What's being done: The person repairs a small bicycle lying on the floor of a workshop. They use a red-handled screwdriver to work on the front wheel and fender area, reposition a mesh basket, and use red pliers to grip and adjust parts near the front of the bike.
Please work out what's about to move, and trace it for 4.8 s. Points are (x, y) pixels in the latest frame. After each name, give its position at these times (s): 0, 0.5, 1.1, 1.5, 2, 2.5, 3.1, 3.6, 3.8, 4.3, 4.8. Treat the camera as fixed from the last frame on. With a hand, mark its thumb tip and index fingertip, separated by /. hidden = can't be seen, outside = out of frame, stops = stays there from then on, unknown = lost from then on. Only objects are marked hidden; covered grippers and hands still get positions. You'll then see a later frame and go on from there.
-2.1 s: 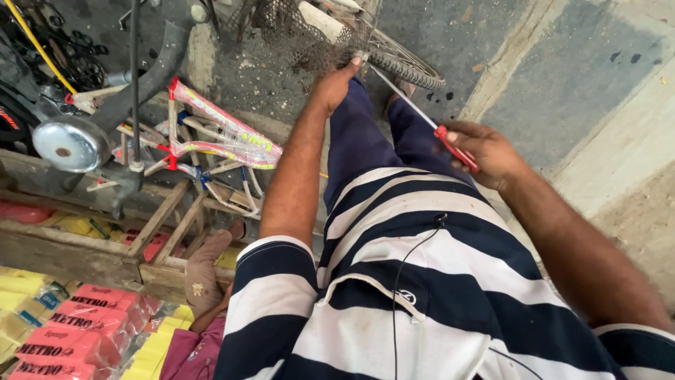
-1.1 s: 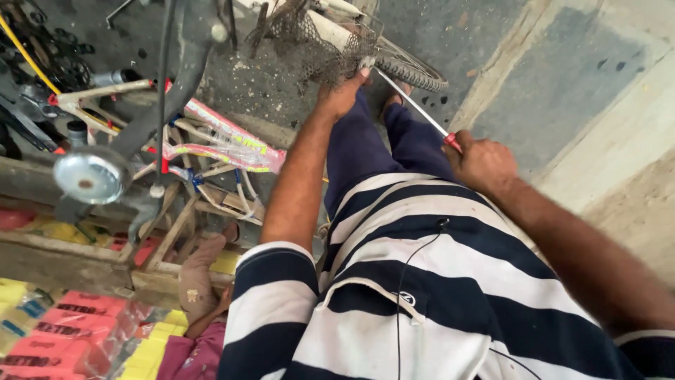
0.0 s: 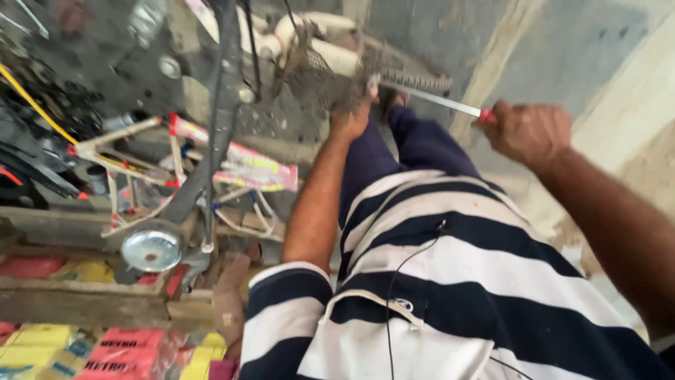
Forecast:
red-handled screwdriver: (457, 106) (439, 127) (430, 131) (420, 130) (413, 131) (435, 136) (392, 123) (417, 136) (409, 129) stops
torn wire mesh basket: (331, 78) (316, 73) (311, 78) (301, 78) (295, 82) (285, 82) (285, 82) (285, 82) (285, 82) (298, 83) (301, 79)
pink and white bicycle: (232, 89) (207, 89) (189, 96) (189, 96) (189, 96) (189, 96) (189, 96) (189, 96) (189, 96) (203, 101) (199, 88)
left hand: (378, 86)/(377, 98) (368, 84)/(340, 84) (360, 85)/(331, 83) (354, 86)/(329, 88) (349, 88)/(324, 87) (438, 153)/(444, 119) (454, 156)/(457, 148) (423, 162)/(417, 127) (344, 114)/(310, 107) (343, 108)/(322, 101) (347, 91)/(332, 88)
right hand: (475, 126)/(500, 120) (466, 156)/(470, 143) (451, 158)/(457, 136) (447, 157)/(448, 137) (440, 148)/(436, 140) (456, 107)/(464, 102) (437, 118)/(438, 113) (426, 151)/(426, 125) (434, 147)/(428, 136) (436, 155)/(432, 145) (439, 153)/(437, 135)

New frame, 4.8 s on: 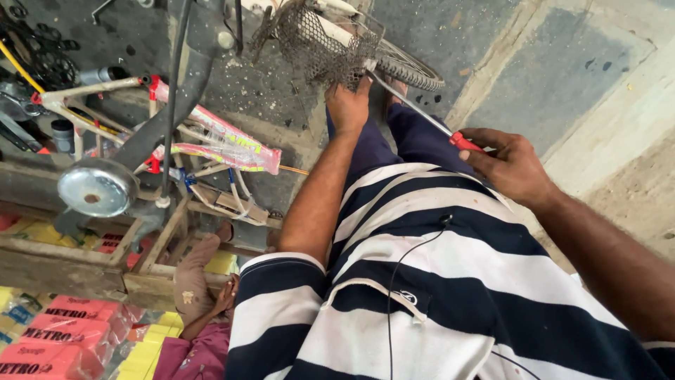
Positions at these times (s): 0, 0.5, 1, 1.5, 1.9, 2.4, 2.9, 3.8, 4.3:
red-handled screwdriver: (438, 126) (438, 122) (442, 122) (447, 121) (451, 124) (453, 110) (453, 116) stops
torn wire mesh basket: (327, 49) (329, 48) (329, 48) (331, 48) (336, 56) (351, 75) (338, 53) (339, 50) (344, 49)
pink and white bicycle: (211, 38) (217, 41) (217, 41) (238, 55) (260, 60) (282, 85) (247, 49) (237, 37) (248, 37)
left hand: (370, 73)/(354, 67) (375, 69)/(355, 63) (377, 71)/(364, 66) (374, 75)/(369, 72) (372, 83)/(372, 75) (377, 91)/(373, 93) (384, 71)/(361, 66) (383, 69)/(368, 60) (388, 72)/(372, 65)
right hand: (463, 153)/(462, 134) (462, 150)/(462, 136) (477, 139)/(466, 127) (465, 137)/(463, 144) (466, 126)/(468, 152) (462, 123)/(489, 124) (476, 147)/(481, 120) (474, 145)/(473, 119) (490, 135)/(479, 124)

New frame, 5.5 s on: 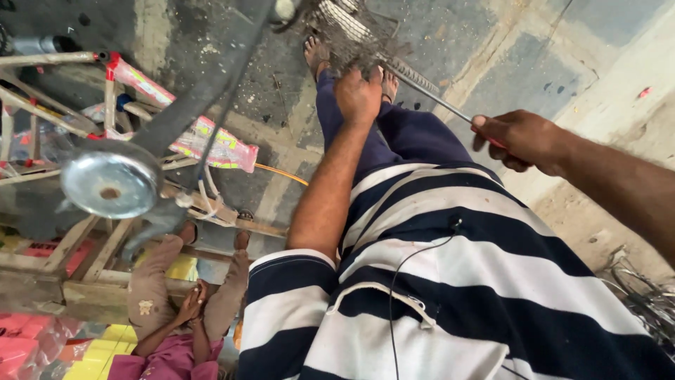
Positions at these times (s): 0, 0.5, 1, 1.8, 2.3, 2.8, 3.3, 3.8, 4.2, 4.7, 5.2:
red-handled screwdriver: (457, 113) (467, 115) (495, 112) (566, 87) outside outside outside outside outside outside outside
torn wire mesh basket: (356, 40) (377, 52) (343, 30) (418, 47) (450, 122) (467, 122) (476, 117) (481, 106) (490, 98) (493, 92) (502, 92)
pink and white bicycle: (264, 13) (299, 25) outside (288, 6) outside stops
left hand: (379, 63)/(369, 59) (390, 76)/(379, 64) (384, 54)/(363, 52) (376, 81)/(362, 55) (416, 120)/(420, 90) (416, 123)/(422, 92) (410, 64)/(401, 63) (421, 52)/(411, 49) (334, 46)/(329, 47) (385, 42)/(382, 32) (408, 47)/(400, 35)
right hand: (473, 119)/(474, 151) (486, 122)/(505, 152) (502, 142)/(512, 153) (557, 129)/(556, 139) (581, 60)/(584, 51) (564, 101)/(593, 78) (572, 97)/(606, 77) (587, 88)/(621, 69) (598, 78)/(635, 58) (601, 76)/(637, 57) (603, 82)/(635, 68)

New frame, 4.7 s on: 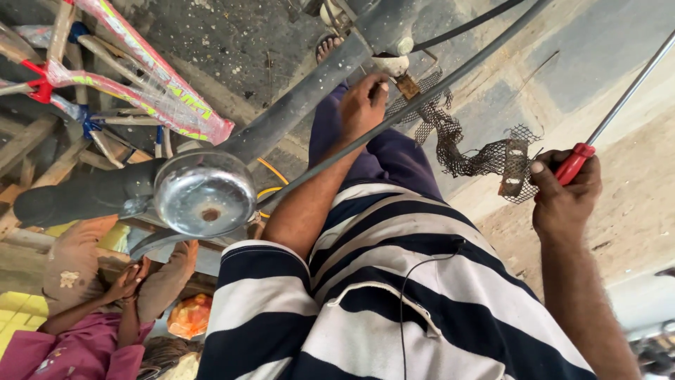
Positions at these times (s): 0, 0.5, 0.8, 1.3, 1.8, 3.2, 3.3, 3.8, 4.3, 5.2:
red-handled screwdriver: (613, 112) (609, 117) (606, 104) (574, 108) (574, 122) (409, 136) (404, 133) (375, 117) (360, 149) outside
torn wire mesh basket: (464, 160) (471, 162) (472, 159) (485, 157) (495, 127) stops
left hand: (386, 85)/(385, 75) (404, 96)/(400, 84) (417, 121)/(412, 110) (484, 169)/(487, 122) (448, 148)/(408, 134) (345, 287)/(346, 274) (343, 285)/(344, 272) (270, 283)/(268, 266) (208, 289)/(207, 273) outside
right hand: (535, 165)/(559, 159) (535, 169)/(557, 165) (535, 164)/(556, 159) (525, 159)/(541, 152) (550, 162)/(563, 153) (442, 176)/(448, 165) (443, 167)/(449, 155) (428, 171)/(434, 161) (391, 198)/(398, 188) outside

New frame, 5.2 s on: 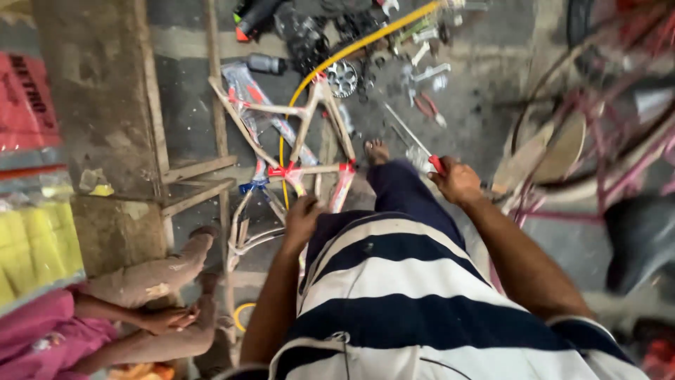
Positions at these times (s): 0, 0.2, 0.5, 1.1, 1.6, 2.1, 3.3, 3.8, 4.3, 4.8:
red-handled screwdriver: (420, 146) (393, 105) (331, 106) (366, 111) (460, 70) (481, 34) (504, 260) (536, 354) outside outside
pink and white bicycle: (559, 195) (559, 195) (559, 195) (559, 195) (559, 195) (559, 195) (559, 195) (559, 195) (559, 195) (509, 305)
dark oil bottle with green cap: hidden outside outside outside outside outside (295, 170) (305, 323) outside outside
left hand: (320, 204)/(317, 195) (364, 126)/(367, 123) (321, 77)/(331, 80) (369, 84)/(365, 86) (455, 49)/(451, 67) (469, 20)/(477, 27) (490, 260)/(495, 255) (524, 368)/(517, 354) outside outside
right hand: (425, 173)/(437, 162) (413, 139)/(420, 120) (439, 99)/(440, 79) outside outside outside (291, 193)/(305, 199) (297, 359)/(308, 358) outside outside

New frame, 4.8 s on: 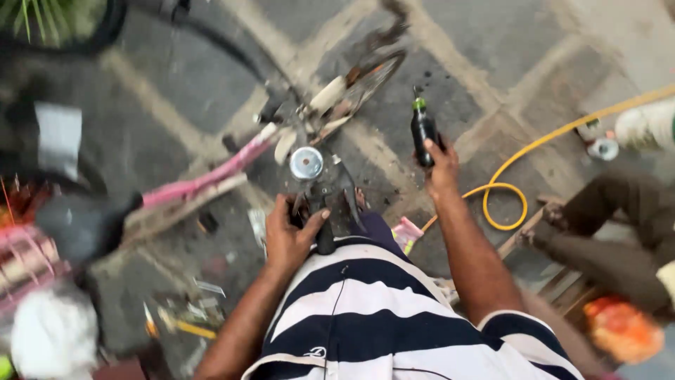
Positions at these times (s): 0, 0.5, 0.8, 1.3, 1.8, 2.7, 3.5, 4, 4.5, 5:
red-handled screwdriver: (292, 216) (291, 228) (289, 231) (289, 231) (288, 231) (288, 233) (288, 234) (288, 235) (287, 234) (291, 250)
pink and white bicycle: (243, 160) (235, 167) (232, 170) (231, 168) (228, 167) (226, 164) (224, 161) (223, 158) (222, 158) (182, 200)
dark oil bottle with green cap: (425, 133) (385, 102) (380, 99) (375, 99) (373, 103) (366, 108) (364, 109) (365, 108) (379, 120) (339, 127)
left hand: (324, 213)/(301, 210) (325, 226)/(304, 223) (325, 227)/(305, 223) (325, 226)/(303, 221) (325, 227)/(304, 220) (325, 228)/(303, 224) (325, 229)/(305, 224) (325, 229)/(304, 226) (323, 228)/(302, 223) (286, 233)/(317, 221)
right hand: (428, 141)/(427, 131) (381, 104)/(390, 97) (376, 100)/(386, 95) (373, 100)/(383, 99) (372, 103)/(381, 104) (363, 106)/(371, 107) (360, 104)/(370, 108) (361, 104)/(369, 107) (384, 120)/(384, 118) (362, 157)/(370, 108)

